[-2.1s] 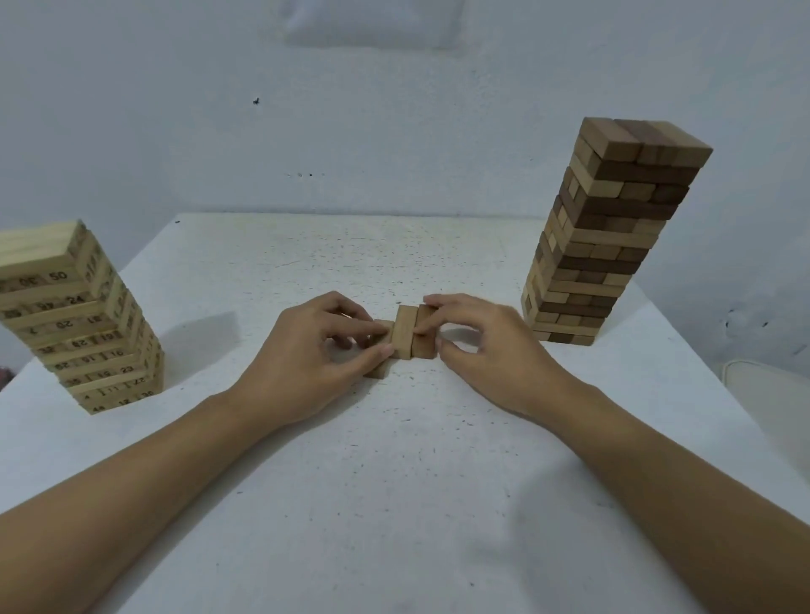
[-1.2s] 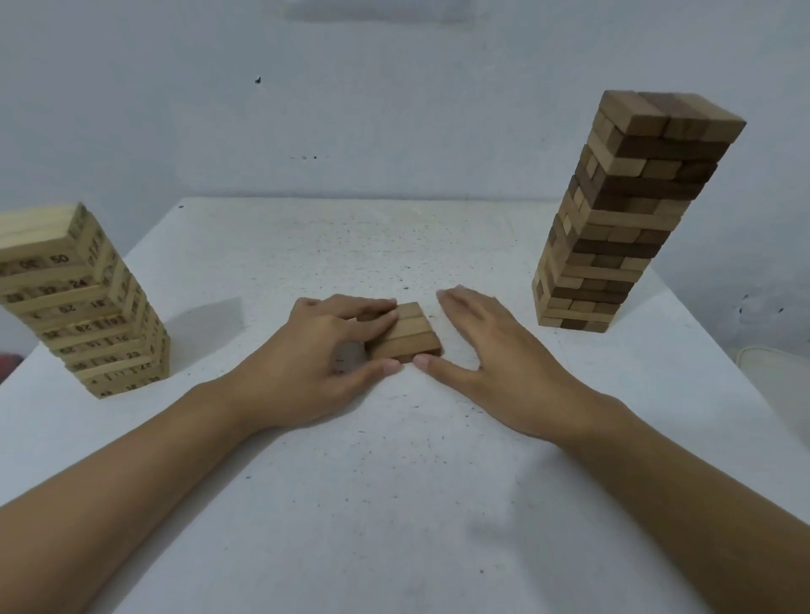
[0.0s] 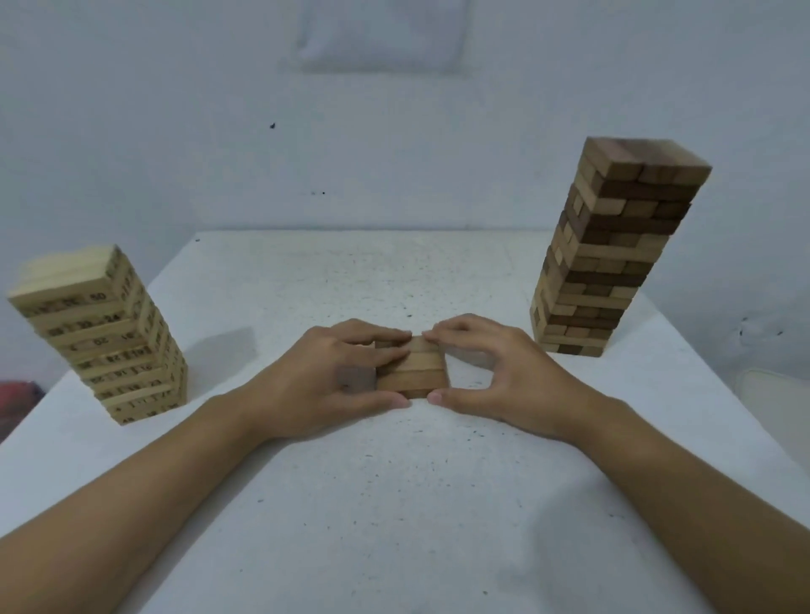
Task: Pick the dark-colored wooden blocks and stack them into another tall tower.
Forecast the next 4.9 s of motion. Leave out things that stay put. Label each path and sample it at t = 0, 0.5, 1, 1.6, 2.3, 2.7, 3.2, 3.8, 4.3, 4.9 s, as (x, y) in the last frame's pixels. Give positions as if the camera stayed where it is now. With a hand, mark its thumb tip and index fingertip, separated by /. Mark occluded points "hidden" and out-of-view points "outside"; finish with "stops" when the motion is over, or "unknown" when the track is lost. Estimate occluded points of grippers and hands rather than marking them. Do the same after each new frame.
row of three brown wooden blocks: (411, 366) (445, 215) (594, 90) (629, 147) (620, 150) stops
left hand: (407, 396)/(411, 348) (438, 247)/(442, 178) (623, 83)/(635, 28) (664, 143)/(664, 110) (664, 149)/(632, 121) (633, 159)/(660, 138) (650, 162)/(663, 131) (626, 151)/(650, 133) (625, 152)/(651, 147) (623, 153)/(656, 151)
right hand: (428, 394)/(420, 338) (482, 249)/(480, 184) (662, 90)/(657, 37) (711, 137)/(681, 110) (708, 141)/(696, 107) (687, 159)/(664, 126) (685, 165)/(656, 133) (698, 156)/(676, 125) (698, 153)/(664, 129) (696, 157)/(656, 136)

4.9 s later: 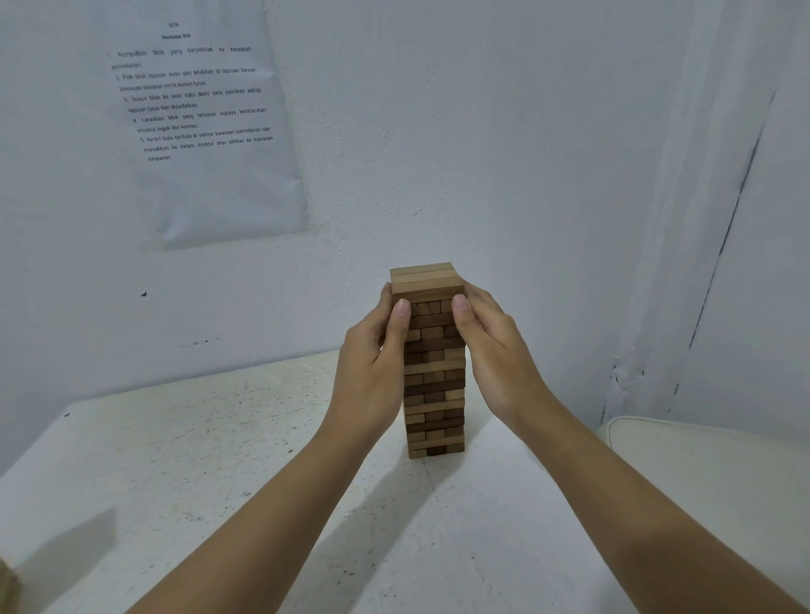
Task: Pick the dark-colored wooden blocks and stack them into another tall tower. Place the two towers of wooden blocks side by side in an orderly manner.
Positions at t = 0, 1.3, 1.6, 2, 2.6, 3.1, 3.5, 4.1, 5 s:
row of three brown wooden blocks: (427, 280) (427, 277) (424, 278) (419, 278) (358, 282) (313, 277) (300, 273) (293, 270) (288, 270)
tall dark wooden block tower: (433, 367) (432, 362) (430, 362) (426, 362) (368, 362) (325, 355) (312, 348) (306, 344) (304, 341)
left hand: (401, 302)/(430, 293) (418, 451)/(421, 410) (417, 454)/(422, 413) (409, 449)/(412, 413) (356, 450)/(363, 413) (316, 437)/(324, 403) (305, 427)/(309, 396) (299, 420)/(300, 390) (272, 456)/(258, 481)
right hand: (456, 295)/(435, 278) (457, 447)/(444, 408) (459, 443)/(443, 410) (455, 442)/(439, 411) (401, 438)/(388, 409) (359, 424)/(348, 396) (346, 415)/(335, 390) (340, 408)/(330, 383) (341, 434)/(354, 436)

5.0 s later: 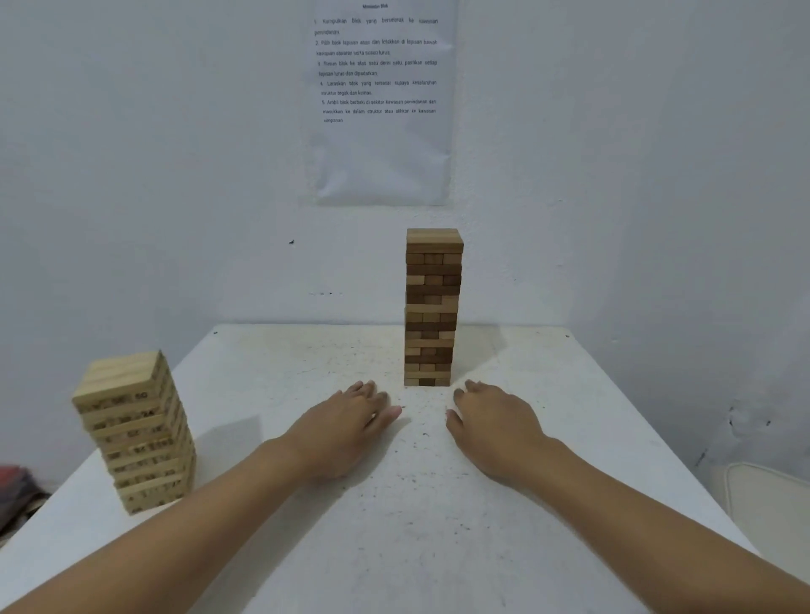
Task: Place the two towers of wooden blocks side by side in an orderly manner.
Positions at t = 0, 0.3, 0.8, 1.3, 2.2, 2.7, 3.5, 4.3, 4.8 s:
light numbered wooden block tower: (139, 433) (139, 433) (139, 433) (152, 430) (273, 381) (322, 353) (339, 350) (366, 335) (362, 334)
left hand: (397, 407)/(374, 427) (349, 474)/(347, 480) (96, 578)/(116, 571) (121, 523)/(157, 454) (248, 438)/(272, 400) (303, 404)/(317, 373) (322, 398)/(329, 373) (345, 378)/(348, 357) (325, 365)/(330, 332)
right hand: (454, 404)/(461, 410) (406, 448)/(427, 468) (226, 520)/(240, 460) (182, 496)/(181, 450) (291, 432)/(290, 399) (337, 402)/(336, 372) (372, 350)/(343, 357) (390, 331)/(358, 341) (390, 329)/(359, 331)

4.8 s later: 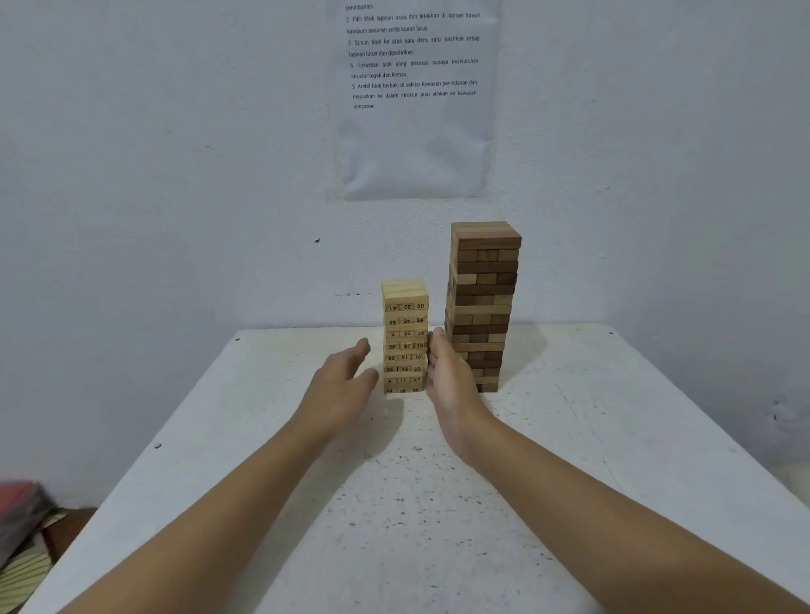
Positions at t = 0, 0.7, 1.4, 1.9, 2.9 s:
left hand: (367, 373)/(367, 337) (383, 372)/(419, 336) (378, 381)/(414, 336) (382, 382)/(417, 341) (380, 386)/(413, 346)
right hand: (435, 331)/(400, 335) (433, 329)/(395, 336) (430, 333)/(394, 337) (430, 344)/(396, 352) (430, 343)/(401, 345)

